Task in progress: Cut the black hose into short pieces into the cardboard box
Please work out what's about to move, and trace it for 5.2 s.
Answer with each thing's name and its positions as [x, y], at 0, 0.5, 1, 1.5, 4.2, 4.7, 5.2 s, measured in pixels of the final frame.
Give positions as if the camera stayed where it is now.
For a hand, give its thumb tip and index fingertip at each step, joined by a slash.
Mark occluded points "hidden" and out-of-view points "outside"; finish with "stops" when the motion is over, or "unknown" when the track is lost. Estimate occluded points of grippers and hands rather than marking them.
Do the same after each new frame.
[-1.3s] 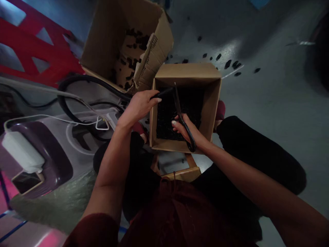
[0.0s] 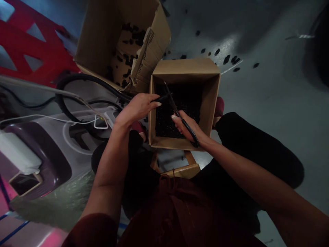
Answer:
large black-handled scissors: [177, 113] [178, 113] [177, 116] [183, 112] [188, 68] [186, 70] [170, 102]
long black hose: [103, 82] [104, 84] [103, 86] [103, 82] [104, 55] [93, 69] [76, 79]
left hand: [159, 103]/[160, 106] [158, 102]/[159, 105] [156, 106]/[158, 106] [158, 111]/[161, 108] [186, 63]/[196, 54] [162, 102]/[163, 94] [137, 88]/[140, 87]
right hand: [172, 116]/[173, 120] [172, 117]/[176, 121] [171, 121]/[176, 125] [174, 114]/[177, 115] [169, 88]/[177, 78] [170, 89]/[176, 78] [160, 109]/[165, 106]

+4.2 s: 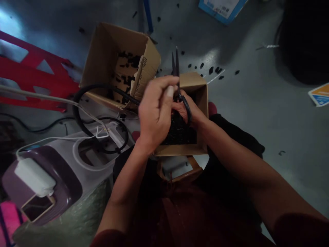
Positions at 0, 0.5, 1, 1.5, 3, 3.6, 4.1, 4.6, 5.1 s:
large black-handled scissors: [178, 89] [176, 91] [168, 115] [163, 117] [165, 118] [169, 124] stops
long black hose: [113, 89] [105, 98] [90, 107] [93, 106] [100, 109] [101, 110] [102, 107] [102, 108] [105, 109]
left hand: [175, 93]/[181, 84] [161, 116]/[161, 110] [140, 108]/[141, 106] [142, 106]/[147, 105] [146, 111]/[149, 108] [147, 117]/[150, 115] [150, 113]/[153, 108] [149, 109]/[152, 108] [153, 111]/[157, 108]
right hand: [165, 105]/[170, 97] [167, 106]/[170, 97] [160, 122]/[164, 119] [157, 127]/[160, 121] [163, 124]/[165, 124] [167, 129]/[169, 130] [167, 127]/[167, 129] [164, 129]/[165, 127] [164, 130]/[165, 126]

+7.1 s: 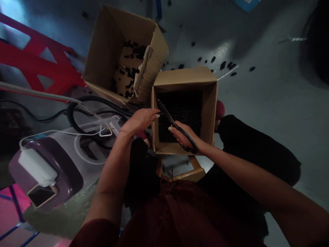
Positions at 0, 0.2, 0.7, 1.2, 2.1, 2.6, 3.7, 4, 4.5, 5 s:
large black-handled scissors: [174, 123] [176, 122] [177, 121] [187, 106] [180, 117] [177, 118] [176, 118] [176, 118] [175, 119] [174, 120]
long black hose: [108, 103] [108, 101] [107, 100] [115, 99] [107, 102] [107, 100] [109, 101] [110, 102] stops
left hand: [157, 116]/[160, 112] [159, 115]/[162, 110] [156, 108]/[157, 104] [169, 119]/[171, 115] [153, 104]/[156, 99] [155, 105]/[158, 99] [156, 110]/[158, 107] [159, 108]/[160, 107] [158, 108]/[158, 109] [158, 111]/[157, 117]
right hand: [169, 128]/[173, 131] [170, 124]/[173, 127] [170, 124]/[171, 124] [173, 115]/[179, 109] [170, 122]/[173, 118] [168, 126]/[172, 122] [169, 123]/[173, 123] [170, 124]/[173, 124] [170, 125]/[172, 124] [168, 128]/[170, 123]

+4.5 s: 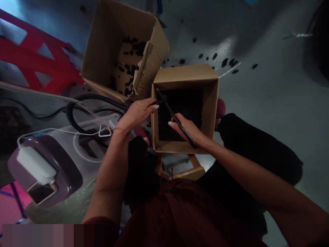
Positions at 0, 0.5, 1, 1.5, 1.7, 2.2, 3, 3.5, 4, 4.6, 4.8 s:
large black-handled scissors: [174, 117] [174, 118] [174, 119] [180, 114] [186, 106] [192, 100] [176, 117] [176, 118] [176, 116] [175, 120] [176, 120]
long black hose: [107, 100] [108, 101] [109, 102] [111, 98] [114, 97] [116, 98] [105, 99] [107, 101] stops
left hand: [157, 106]/[158, 107] [157, 109]/[156, 115] [155, 107]/[156, 113] [162, 114]/[163, 113] [166, 119]/[168, 114] [166, 116]/[167, 112] [154, 101]/[157, 99] [156, 107]/[159, 109] [156, 107]/[157, 110] [153, 108]/[155, 109] [153, 111]/[156, 111]
right hand: [169, 124]/[171, 123] [167, 126]/[170, 121] [169, 125]/[173, 126] [170, 118]/[173, 119] [173, 113]/[178, 109] [179, 110]/[184, 103] [168, 125]/[171, 121] [168, 126]/[171, 121] [171, 122]/[174, 124] [170, 126]/[174, 128] [170, 127]/[172, 126]

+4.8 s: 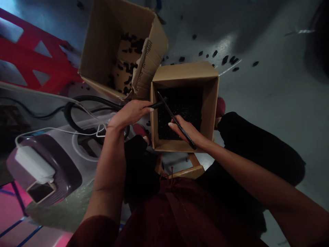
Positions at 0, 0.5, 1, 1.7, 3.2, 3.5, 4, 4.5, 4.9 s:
left hand: [152, 109]/[155, 109] [152, 107]/[154, 109] [153, 107]/[154, 111] [153, 108]/[152, 115] [158, 107]/[160, 108] [158, 107]/[160, 109] [157, 106]/[158, 109] stops

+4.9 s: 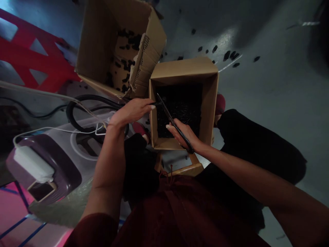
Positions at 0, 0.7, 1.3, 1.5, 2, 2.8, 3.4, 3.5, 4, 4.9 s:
large black-handled scissors: [173, 121] [173, 120] [178, 118] [176, 120] [173, 120] [175, 120] [174, 119] [174, 117] [174, 120] [209, 73]
long black hose: [104, 100] [105, 100] [104, 99] [104, 98] [105, 98] [109, 98] [108, 99] [108, 99] [108, 100] [113, 93]
left hand: [154, 107]/[155, 109] [153, 108]/[156, 111] [155, 104]/[157, 103] [156, 102]/[157, 101] [156, 102]/[159, 102] [163, 108]/[165, 107] [162, 107]/[159, 113] [161, 106]/[158, 113] [159, 107]/[160, 111] [168, 104]/[172, 92]
right hand: [167, 126]/[170, 129] [168, 124]/[171, 128] [171, 118]/[172, 123] [169, 121]/[170, 123] [166, 127]/[168, 124] [165, 127]/[169, 121] [169, 124]/[172, 123] [169, 123]/[172, 124] [169, 124]/[172, 126] [187, 83]/[193, 83]

